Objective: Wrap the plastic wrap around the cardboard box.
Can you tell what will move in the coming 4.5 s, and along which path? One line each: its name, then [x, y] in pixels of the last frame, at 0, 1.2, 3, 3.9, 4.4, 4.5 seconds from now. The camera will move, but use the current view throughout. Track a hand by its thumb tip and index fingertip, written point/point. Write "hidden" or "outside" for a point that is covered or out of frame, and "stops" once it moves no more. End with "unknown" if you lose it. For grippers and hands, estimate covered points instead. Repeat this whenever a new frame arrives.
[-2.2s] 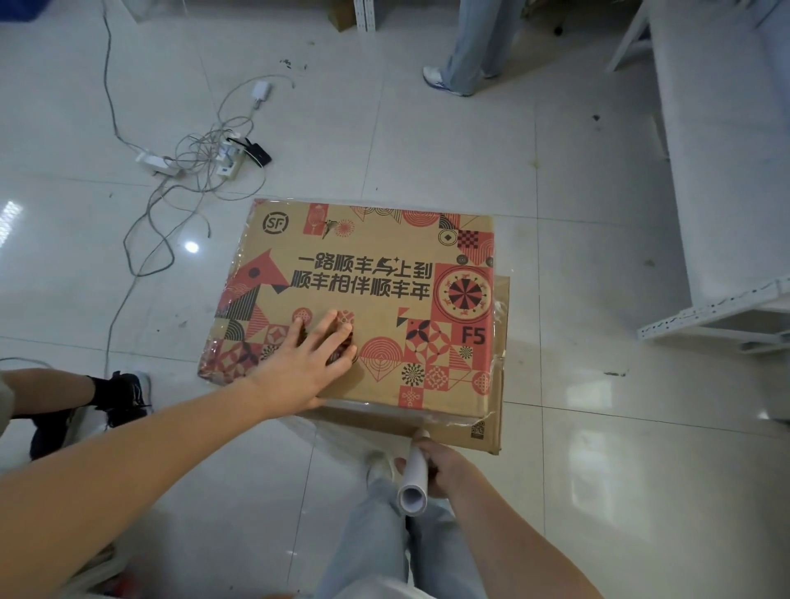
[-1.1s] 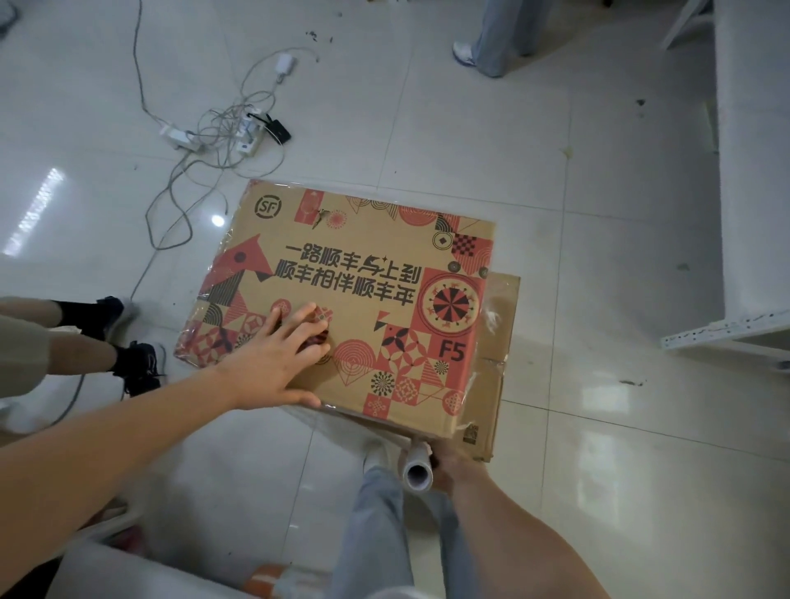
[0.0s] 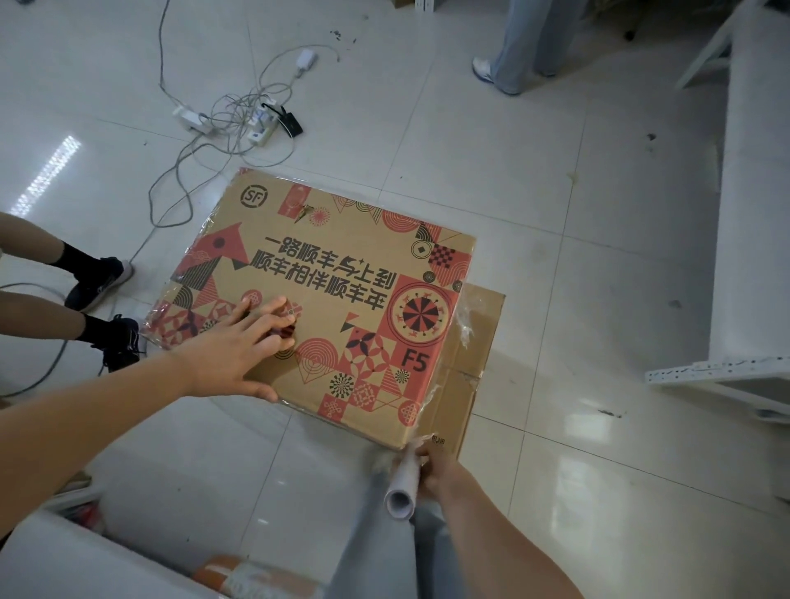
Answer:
roll of clear plastic wrap: [405, 482] [454, 447] [461, 449] [468, 449] [479, 424] [487, 427]
left hand: [282, 389]/[282, 337] [281, 390]/[277, 341] [278, 427]/[292, 331] [389, 383]/[328, 310] stops
right hand: [408, 451]/[401, 460] [449, 434]/[444, 439] [458, 434]/[448, 434] [474, 427]/[468, 440] [473, 404]/[468, 415] [466, 400]/[464, 413]

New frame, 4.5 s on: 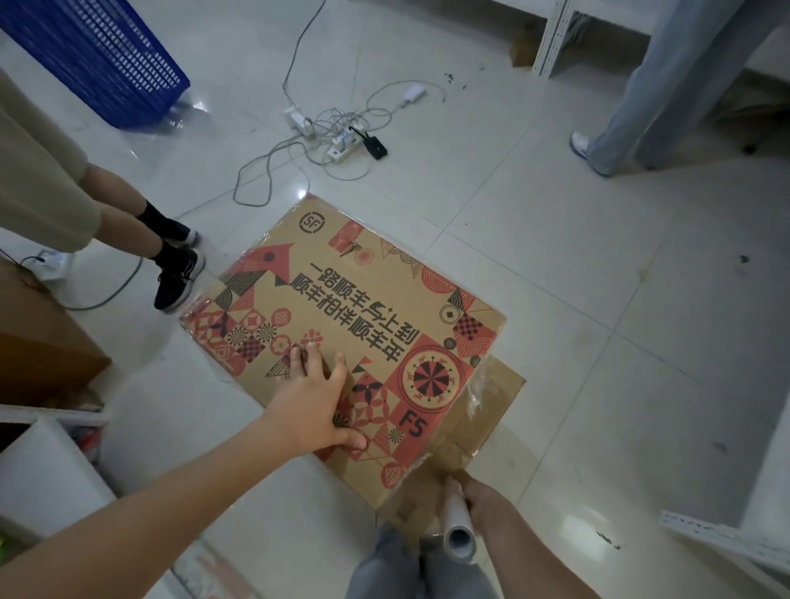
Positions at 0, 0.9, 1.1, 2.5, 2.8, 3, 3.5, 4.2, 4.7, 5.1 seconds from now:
roll of clear plastic wrap: [457, 519] [484, 493] [491, 503] [537, 470] [535, 450] [539, 445] [539, 416] [552, 413] [569, 433] [563, 424]
left hand: [367, 439]/[340, 350] [361, 440]/[340, 367] [353, 436]/[338, 364] [352, 433]/[335, 354] [356, 437]/[328, 354] [363, 439]/[328, 356] [364, 441]/[329, 355] [359, 440]/[331, 354] [376, 435]/[337, 357] [526, 355]/[506, 337]
right hand: [446, 482]/[439, 495] [489, 458]/[479, 470] [473, 459]/[473, 472] [502, 425]/[513, 440] [501, 415]/[513, 423] [500, 401]/[510, 418] [530, 402]/[533, 410] [523, 397]/[537, 412] [533, 400]/[542, 410] [524, 385]/[529, 393]

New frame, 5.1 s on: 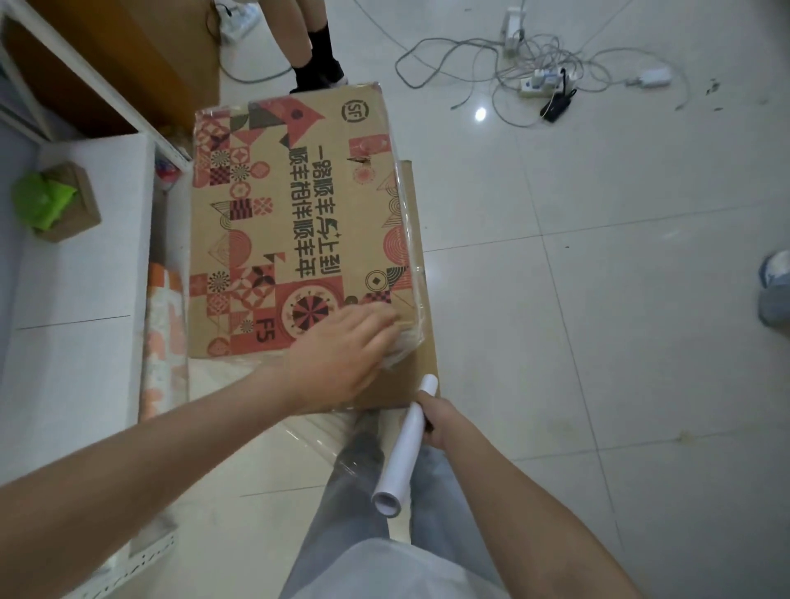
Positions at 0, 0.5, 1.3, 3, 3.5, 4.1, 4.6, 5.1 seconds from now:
roll of clear plastic wrap: [406, 450] [412, 444] [411, 441] hidden [438, 307] [451, 294] [467, 296] [462, 278]
left hand: [375, 360]/[388, 336] [414, 367]/[406, 354] [396, 342]/[379, 347] [366, 288]/[334, 235] [367, 291]/[330, 241] stops

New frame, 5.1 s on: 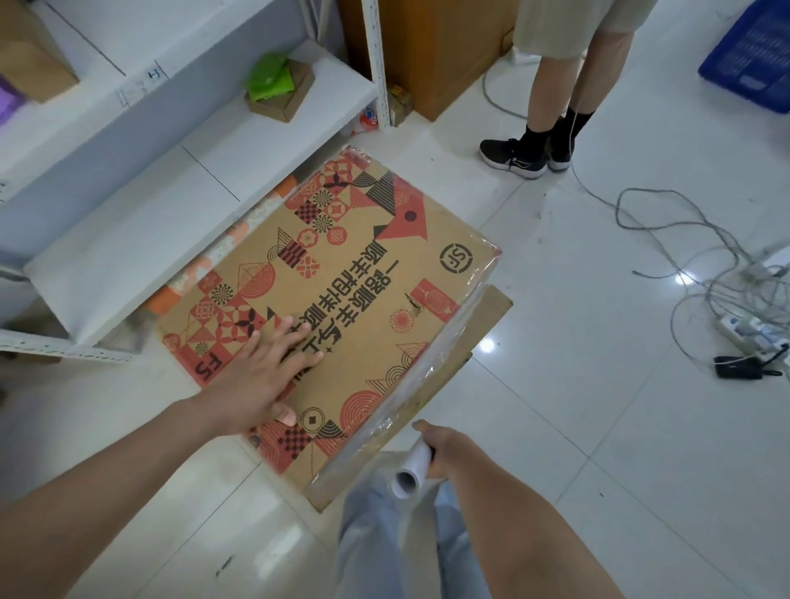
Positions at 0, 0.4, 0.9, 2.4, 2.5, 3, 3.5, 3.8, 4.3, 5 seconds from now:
roll of clear plastic wrap: [415, 466] [422, 474] [447, 462] [478, 411] [473, 393] [500, 413] [495, 381] [485, 363] [489, 368] [497, 362]
left hand: [304, 417]/[321, 346] [301, 416]/[320, 349] [304, 411]/[322, 347] [284, 382]/[325, 317] [280, 384]/[324, 318] [275, 388]/[318, 316] [288, 387]/[317, 314] [289, 388]/[319, 317] [416, 307]/[309, 315] [399, 312]/[295, 315]
right hand: [405, 430]/[411, 446] [430, 428]/[432, 434] [441, 420]/[442, 430] [457, 388]/[460, 387] [465, 382]/[465, 382] [469, 379]/[472, 384] [472, 362]/[475, 365] [465, 362]/[473, 362] [466, 355]/[469, 366] [466, 352]/[476, 351]

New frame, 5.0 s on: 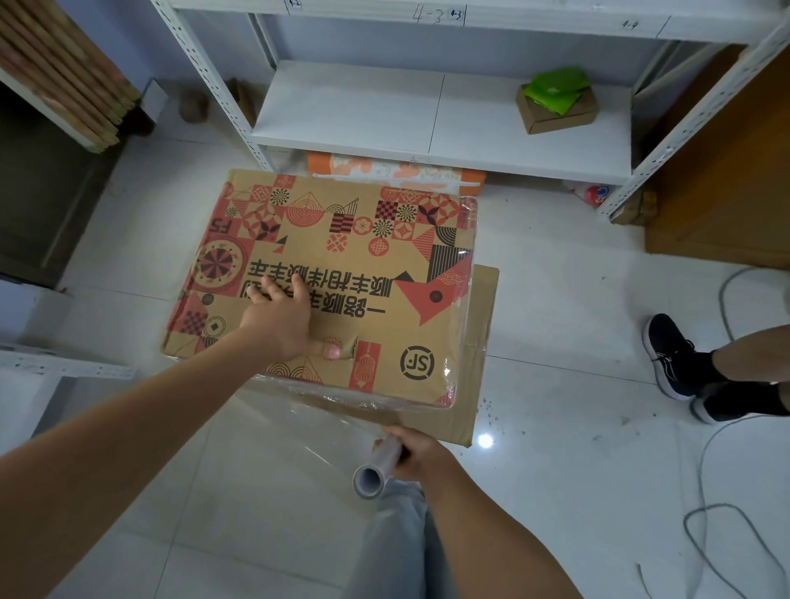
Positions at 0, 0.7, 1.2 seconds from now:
roll of clear plastic wrap: [379, 467] [402, 447] [419, 446]
right hand: [374, 431]/[378, 440] [400, 420]/[395, 423] [403, 430]/[409, 434]

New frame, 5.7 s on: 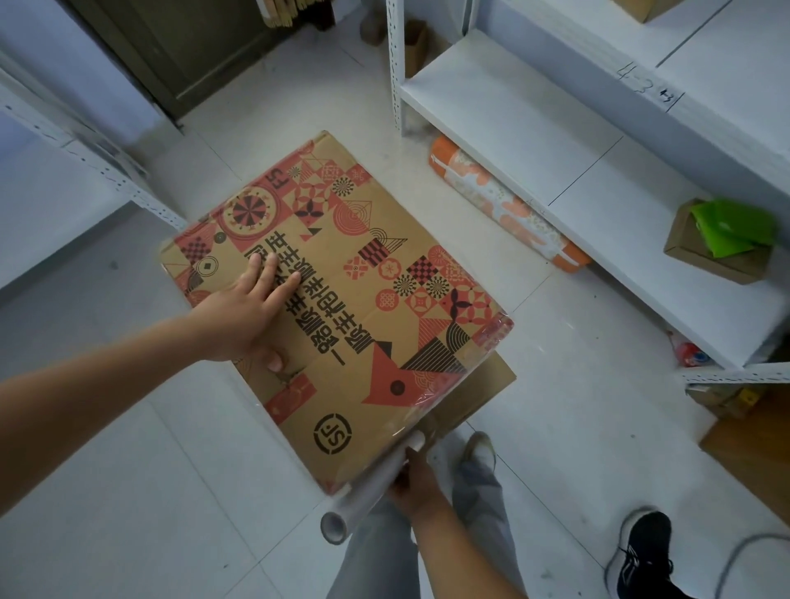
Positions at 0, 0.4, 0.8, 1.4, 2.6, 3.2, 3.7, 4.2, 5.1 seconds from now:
roll of clear plastic wrap: [370, 489] [376, 483] [401, 494] [425, 467] [457, 455] [460, 426] [485, 440] [493, 422] [504, 389]
left hand: [289, 364]/[289, 261] [288, 364]/[295, 264] [289, 365]/[293, 261] [285, 361]/[291, 261] [433, 314]/[397, 269] stops
right hand: [411, 441]/[396, 452] [403, 438]/[388, 443] [412, 442]/[399, 458] [425, 424]/[417, 430] [447, 408]/[441, 420] [454, 401]/[444, 405] [461, 397]/[466, 401] [471, 391]/[478, 396] [476, 365]/[476, 378]

